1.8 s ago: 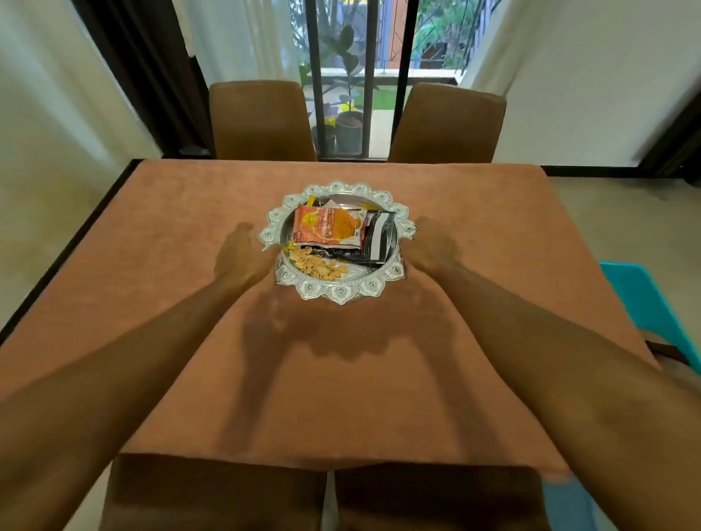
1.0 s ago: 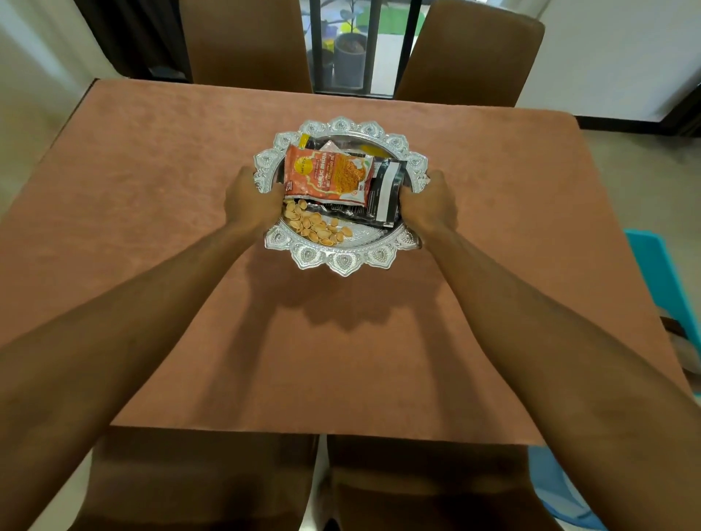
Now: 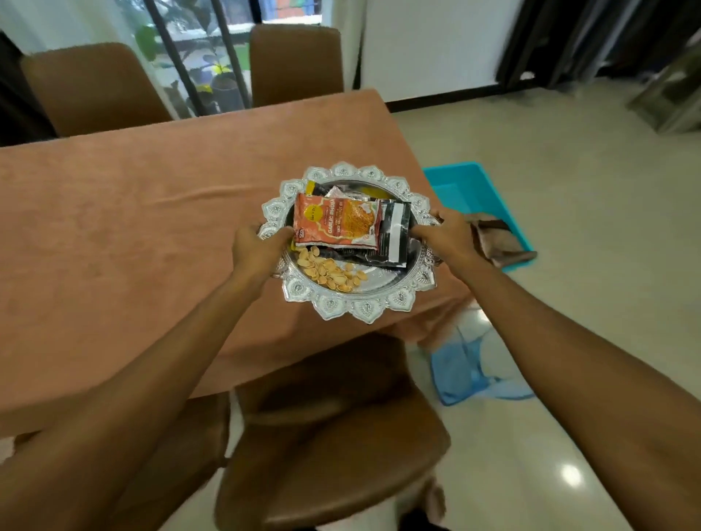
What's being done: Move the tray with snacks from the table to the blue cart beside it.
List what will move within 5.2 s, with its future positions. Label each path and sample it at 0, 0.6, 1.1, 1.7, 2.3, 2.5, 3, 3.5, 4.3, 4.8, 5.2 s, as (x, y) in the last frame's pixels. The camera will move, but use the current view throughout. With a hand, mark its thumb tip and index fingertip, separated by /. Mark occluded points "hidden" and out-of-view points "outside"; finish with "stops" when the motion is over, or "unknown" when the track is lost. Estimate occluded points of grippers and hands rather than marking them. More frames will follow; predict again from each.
silver tray with snacks: (349, 241) (548, 305) (572, 303) (598, 264) (542, 203) (528, 184) (455, 176) (432, 191) (442, 189) (455, 177) (455, 177)
left hand: (291, 228)/(284, 228) (500, 287)/(492, 285) (532, 286)/(529, 282) (570, 265)/(558, 267) (519, 215)/(518, 216) (508, 198)/(499, 204) (461, 196)/(450, 210) (440, 210)/(434, 231) (466, 214)/(461, 220) (495, 236)/(494, 234) (532, 258)/(526, 260)
right hand: (410, 231)/(420, 219) (618, 308)/(625, 296) (634, 305)/(638, 294) (647, 244)/(644, 237) (569, 168)/(564, 163) (551, 149)/(544, 145) (467, 140)/(459, 137) (436, 151)/(426, 152) (445, 152)/(434, 150) (484, 172)/(482, 175) (531, 212)/(527, 219)

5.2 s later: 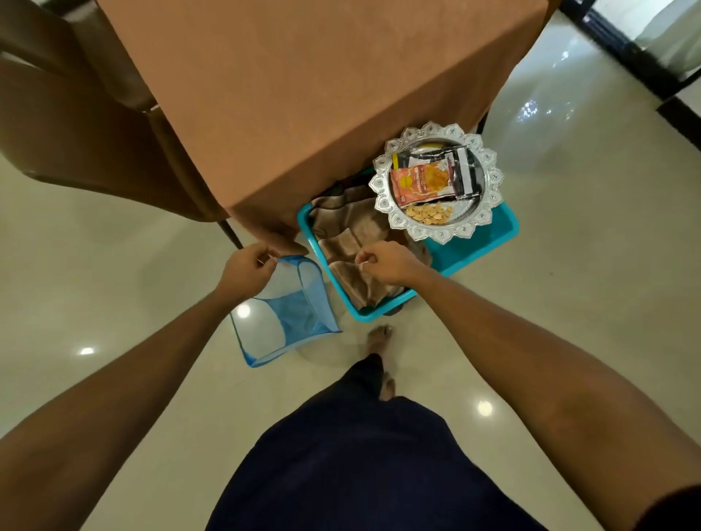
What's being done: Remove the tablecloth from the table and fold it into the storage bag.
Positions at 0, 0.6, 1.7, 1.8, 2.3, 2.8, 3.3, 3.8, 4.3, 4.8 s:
plain orange-brown tablecloth: (312, 82) (312, 82) outside outside outside outside outside outside outside outside
left hand: (274, 259)/(276, 257) (203, 262)/(210, 259) (124, 118)/(136, 104) (130, 99)/(143, 79) (157, 26)/(166, 9) outside outside outside outside outside
right hand: (363, 264)/(358, 264) (271, 255)/(269, 242) (159, 126)/(220, 114) (168, 110)/(222, 99) (179, 42)/(240, 54) outside/(184, 7) outside/(242, 35) outside outside outside

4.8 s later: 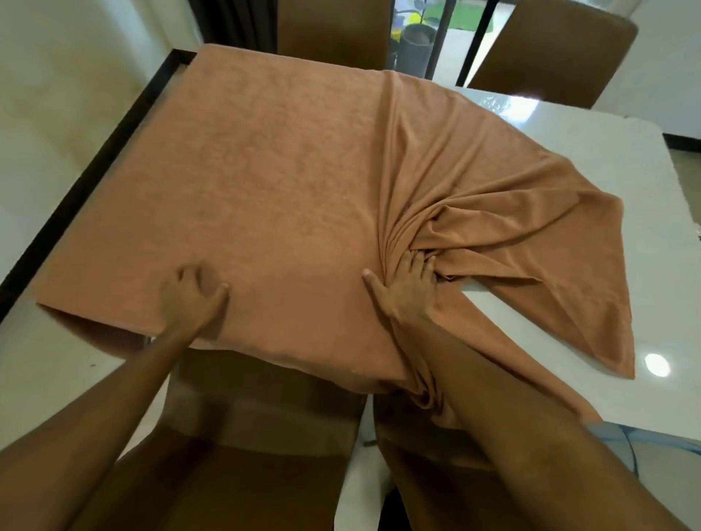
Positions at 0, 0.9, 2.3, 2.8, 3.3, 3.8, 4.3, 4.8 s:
plain orange-brown tablecloth: (340, 224) (338, 236) (403, 230) (403, 234) (370, 247) (413, 263) (413, 275) (402, 279)
left hand: (223, 286)/(198, 276) (383, 314)/(389, 327) (447, 262)/(444, 257) (440, 296)/(425, 243) (437, 294)/(425, 254) (437, 200)/(410, 148) (424, 276)/(438, 226) (400, 305)/(418, 229)
right hand: (369, 271)/(411, 253) (374, 253)/(405, 248) (470, 238)/(489, 231) unknown

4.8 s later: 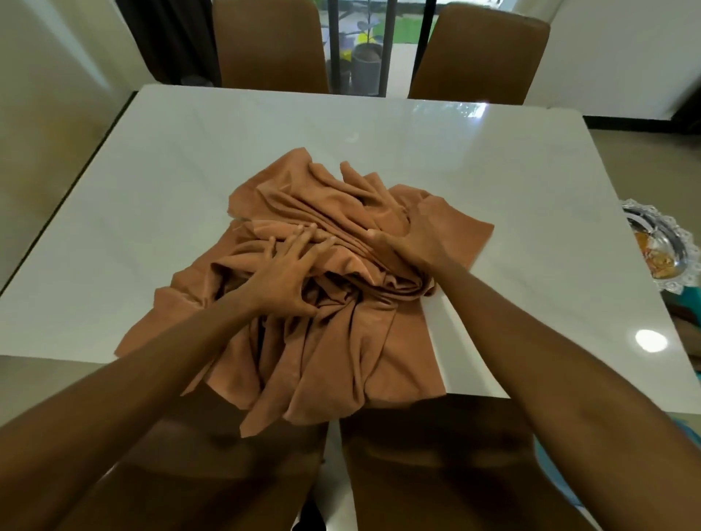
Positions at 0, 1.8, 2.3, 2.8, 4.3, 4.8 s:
plain orange-brown tablecloth: (323, 285) (361, 231) (383, 264) (405, 298) (440, 365) (619, 462)
left hand: (325, 311)/(332, 235) (316, 159)/(290, 144) unknown
right hand: (365, 234)/(397, 194) (368, 240)/(414, 205) unknown

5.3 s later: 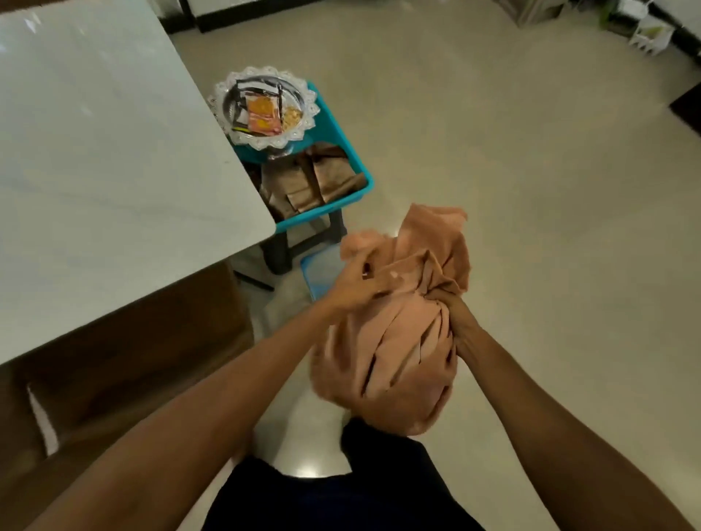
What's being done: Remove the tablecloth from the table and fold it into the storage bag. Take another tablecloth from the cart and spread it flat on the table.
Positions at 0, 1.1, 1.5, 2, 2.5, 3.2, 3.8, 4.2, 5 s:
plain orange-brown tablecloth: (394, 323) (358, 315) (345, 297) (341, 295) (343, 301) stops
brown and cream leaf-patterned tablecloth: (310, 181) (310, 181) (310, 181) (310, 181) (310, 181) (301, 177) (302, 180) (300, 179) (261, 81)
left hand: (399, 275)/(383, 247) (308, 304)/(304, 298) (311, 303)/(308, 296) (315, 305)/(312, 307) (332, 231)/(331, 227) (315, 245)/(302, 214) (311, 246)/(301, 215) (317, 234)/(300, 215) (232, 235)/(212, 221)
right hand: (418, 299)/(418, 294) (335, 258)/(342, 259) (356, 303)/(353, 284) (344, 287)/(348, 289) (346, 214)/(344, 214) (333, 199)/(318, 189) (307, 193)/(290, 184) (306, 185)/(303, 179) (276, 88)/(265, 75)

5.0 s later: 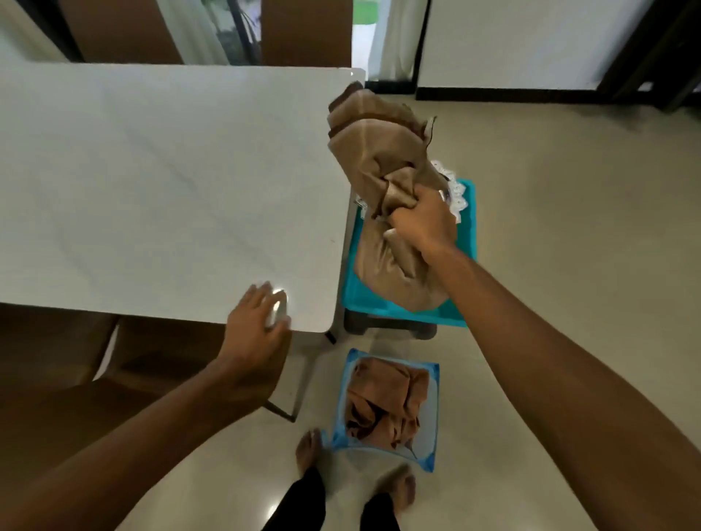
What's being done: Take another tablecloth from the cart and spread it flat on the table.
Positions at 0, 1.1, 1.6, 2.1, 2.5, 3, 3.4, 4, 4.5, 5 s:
brown and cream leaf-patterned tablecloth: (392, 197) (118, 232) (139, 225) (137, 212) (130, 210) (81, 209) (59, 224) (70, 215) (76, 224) (23, 214)
left hand: (287, 314)/(282, 290) (49, 273)/(46, 253) (107, 285)/(117, 253) (155, 265)/(163, 236) (82, 194)/(92, 193) outside outside (42, 250)/(48, 254) outside outside
right hand: (398, 212)/(396, 195) (125, 249)/(137, 235) (152, 250)/(170, 230) (186, 262)/(195, 252) (151, 253)/(169, 240) (83, 256)/(115, 229) (55, 268)/(102, 243) (113, 209)/(131, 199) (40, 262)/(68, 240) (20, 241)/(43, 221)

